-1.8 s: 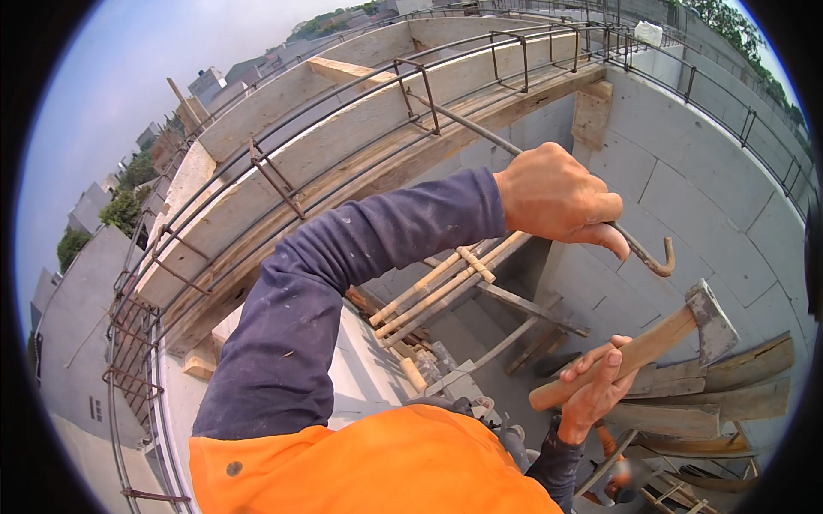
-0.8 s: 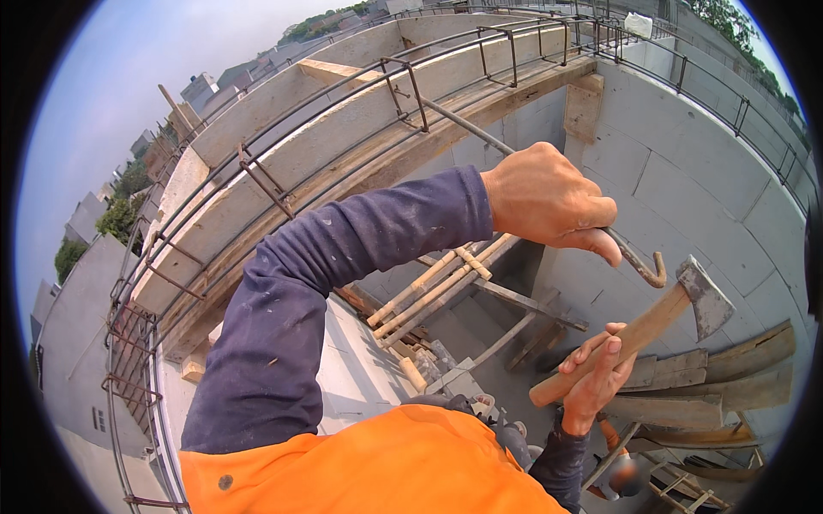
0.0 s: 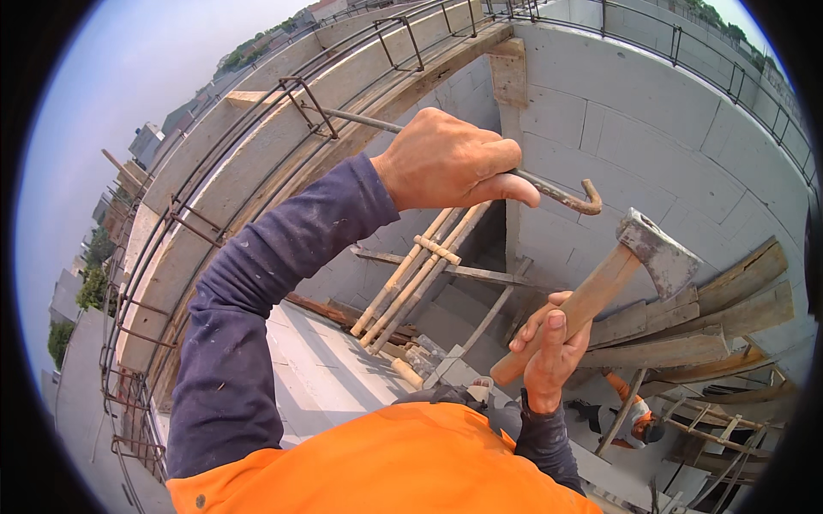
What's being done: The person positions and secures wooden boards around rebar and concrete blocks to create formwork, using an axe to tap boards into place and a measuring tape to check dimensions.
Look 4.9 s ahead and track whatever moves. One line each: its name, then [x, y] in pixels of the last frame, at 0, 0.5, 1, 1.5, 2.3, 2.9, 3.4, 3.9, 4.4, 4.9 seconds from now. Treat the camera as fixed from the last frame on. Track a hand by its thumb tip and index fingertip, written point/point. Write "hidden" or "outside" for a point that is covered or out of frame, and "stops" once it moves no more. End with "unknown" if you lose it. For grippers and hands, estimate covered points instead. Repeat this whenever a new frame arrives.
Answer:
wooden-handled axe: [597, 290] [665, 368] [613, 285] [601, 283] [634, 292] [615, 284] [585, 281] [586, 282] [610, 281] [614, 284]
hooked steel rod: [444, 145] [411, 128] [411, 128] [458, 144] [404, 126] [416, 130] [415, 128] [399, 135] [413, 129] [414, 116]
left hand: [524, 211]/[477, 177] [532, 204]/[483, 170] [538, 211]/[495, 175] [530, 200]/[483, 170] [521, 194]/[479, 165] [542, 202]/[497, 169] [543, 200]/[496, 169] [520, 192]/[478, 165] [545, 204]/[495, 174] [550, 180]/[498, 154]
right hand: [559, 311]/[553, 297] [709, 383]/[698, 350] [587, 295]/[583, 289] [565, 301]/[564, 289] [595, 302]/[590, 292] [586, 296]/[581, 290] [553, 294]/[553, 285] [562, 291]/[555, 289] [588, 290]/[578, 285] [591, 293]/[581, 286]

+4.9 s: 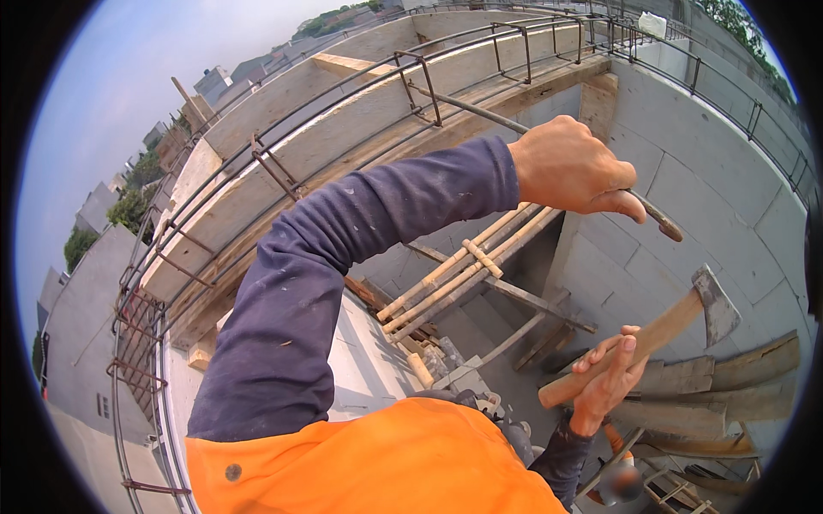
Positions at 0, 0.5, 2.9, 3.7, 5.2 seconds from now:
wooden-handled axe: [656, 334] [655, 335] [634, 318] [661, 340] [698, 409]
hooked steel rod: [523, 130] [531, 133] [561, 163] [516, 137] [549, 157]
left hand: [631, 224]/[590, 187] [626, 228]/[590, 191] [612, 222]/[578, 190] [613, 239]/[578, 199] [609, 216]/[573, 186]
right hand: [635, 337]/[626, 329] [628, 338]/[619, 327] [600, 326]/[596, 317] [633, 332]/[628, 326] [713, 407]/[708, 388]

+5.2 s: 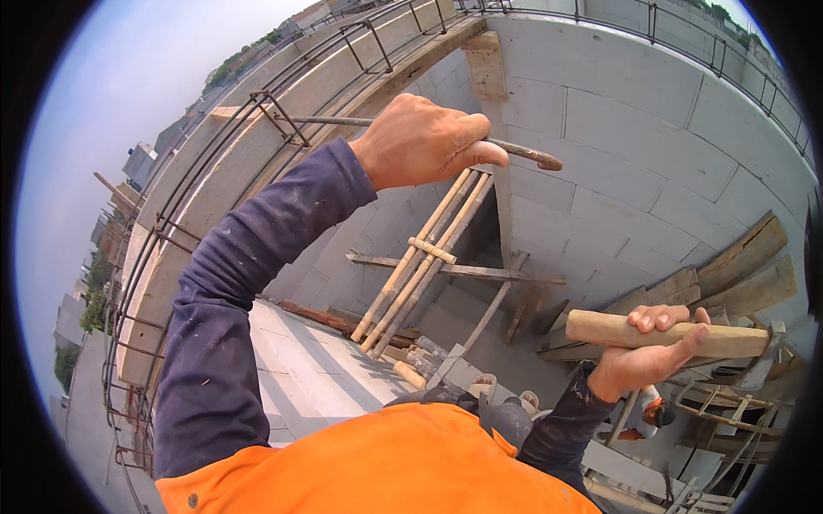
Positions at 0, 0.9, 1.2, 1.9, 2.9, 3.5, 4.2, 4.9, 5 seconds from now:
wooden-handled axe: [682, 338] [590, 274] [585, 275] [567, 271] [583, 260] [573, 273] [553, 261] [588, 266] [588, 266]
hooked steel rod: [418, 131] [387, 117] [391, 121] [395, 126] [391, 125] [399, 127] [401, 125] [411, 129] [417, 125]
left hand: [501, 167]/[457, 150] [517, 164]/[469, 147] [516, 171]/[468, 153] [511, 176]/[467, 156] [509, 177]/[465, 160] [514, 177]/[472, 159] [515, 172]/[474, 157] [527, 189]/[483, 167] [534, 185]/[488, 162]
right hand: [698, 332]/[687, 312] [566, 281]/[563, 276] [559, 283]/[555, 278] [544, 279]/[536, 275] [567, 268]/[557, 269] [557, 277]/[547, 278] [548, 272]/[538, 270] [576, 267]/[565, 268] [573, 269]/[563, 271]

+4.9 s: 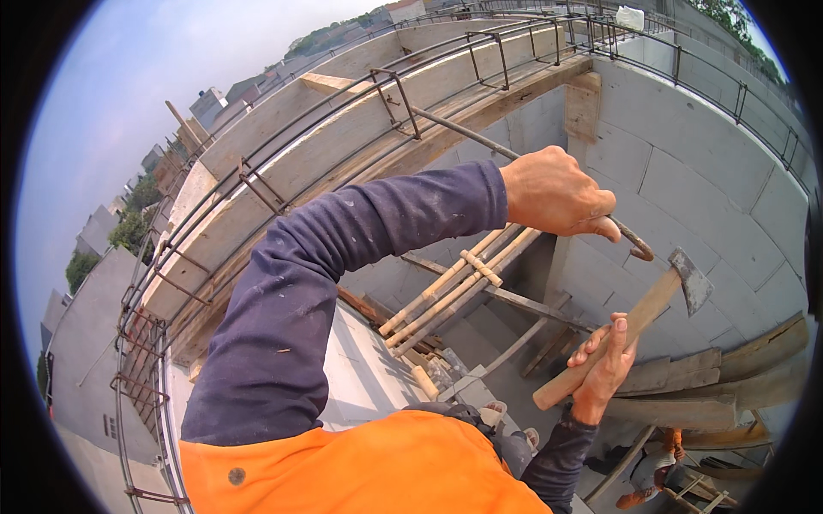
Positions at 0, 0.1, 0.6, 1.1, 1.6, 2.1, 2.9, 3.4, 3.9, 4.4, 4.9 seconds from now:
wooden-handled axe: [635, 321] [636, 321] [627, 322] [614, 318] [601, 314] [615, 306] [473, 161] [459, 162] [475, 159] [504, 155] [460, 162]
hooked steel rod: [513, 155] [519, 154] [497, 155] [493, 163] [494, 165] [547, 154] [344, 74] [377, 83] stops
left hand: [606, 239]/[569, 209] [612, 237]/[575, 205] [586, 235]/[550, 206] [576, 242]/[542, 219] [573, 243]/[542, 221] [670, 263]/[631, 217] [339, 110]/[355, 73] [363, 110]/[384, 86] [364, 108]/[383, 82] [364, 106]/[385, 79] [369, 101]/[383, 91]

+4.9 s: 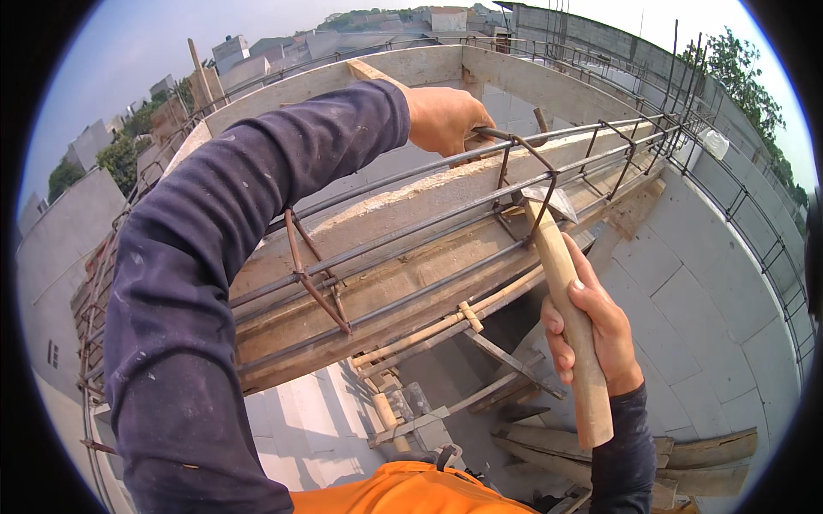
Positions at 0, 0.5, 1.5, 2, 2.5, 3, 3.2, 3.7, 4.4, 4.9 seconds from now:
wooden-handled axe: [566, 289] [573, 278] [580, 269] [570, 267] [566, 270] [573, 273] [573, 272] [567, 269] [582, 286] [596, 308]
hooked steel rod: [486, 131] [482, 132] [485, 130] [486, 130] [484, 127] [483, 128] [475, 130] [480, 128] [474, 129] [469, 126]
left hand: [465, 149]/[481, 139] [464, 151]/[480, 139] [462, 155]/[480, 132] [469, 162]/[487, 138] [477, 166]/[493, 143] [454, 155]/[481, 133] [451, 149]/[483, 131] [457, 159]/[479, 138] [457, 151]/[481, 134] [448, 158]/[475, 128]
right hand: [592, 280]/[574, 242] [594, 272]/[570, 235] [570, 303]/[570, 245] [568, 314]/[564, 245] [564, 313]/[565, 238] [568, 310]/[566, 239] [566, 308]/[564, 235] [564, 309]/[567, 231] [576, 317]/[577, 259] [578, 338]/[597, 284]

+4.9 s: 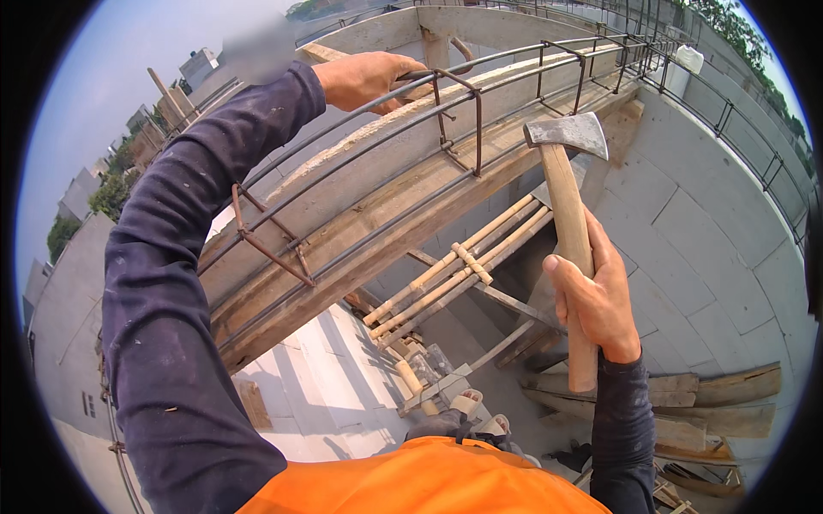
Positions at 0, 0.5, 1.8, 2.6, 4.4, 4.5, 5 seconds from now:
wooden-handled axe: [571, 229] [591, 271] [632, 402] [640, 399] [649, 391] [637, 384] [634, 386]
hooked steel rod: [414, 76] [413, 72] [622, 231] [617, 216] [597, 236] [600, 235] [576, 219]
left hand: [400, 109]/[422, 76] [399, 109]/[419, 82] [676, 342]/[659, 300] [688, 328]/[659, 280] [638, 317]/[617, 275] [642, 316]/[616, 270] [636, 320]/[610, 279]
right hand: [552, 261]/[570, 205] [579, 288]/[577, 254] [634, 397]/[634, 382] [638, 394]/[639, 376] [639, 403]/[633, 375] [627, 397]/[620, 368] [618, 400]/[617, 369]

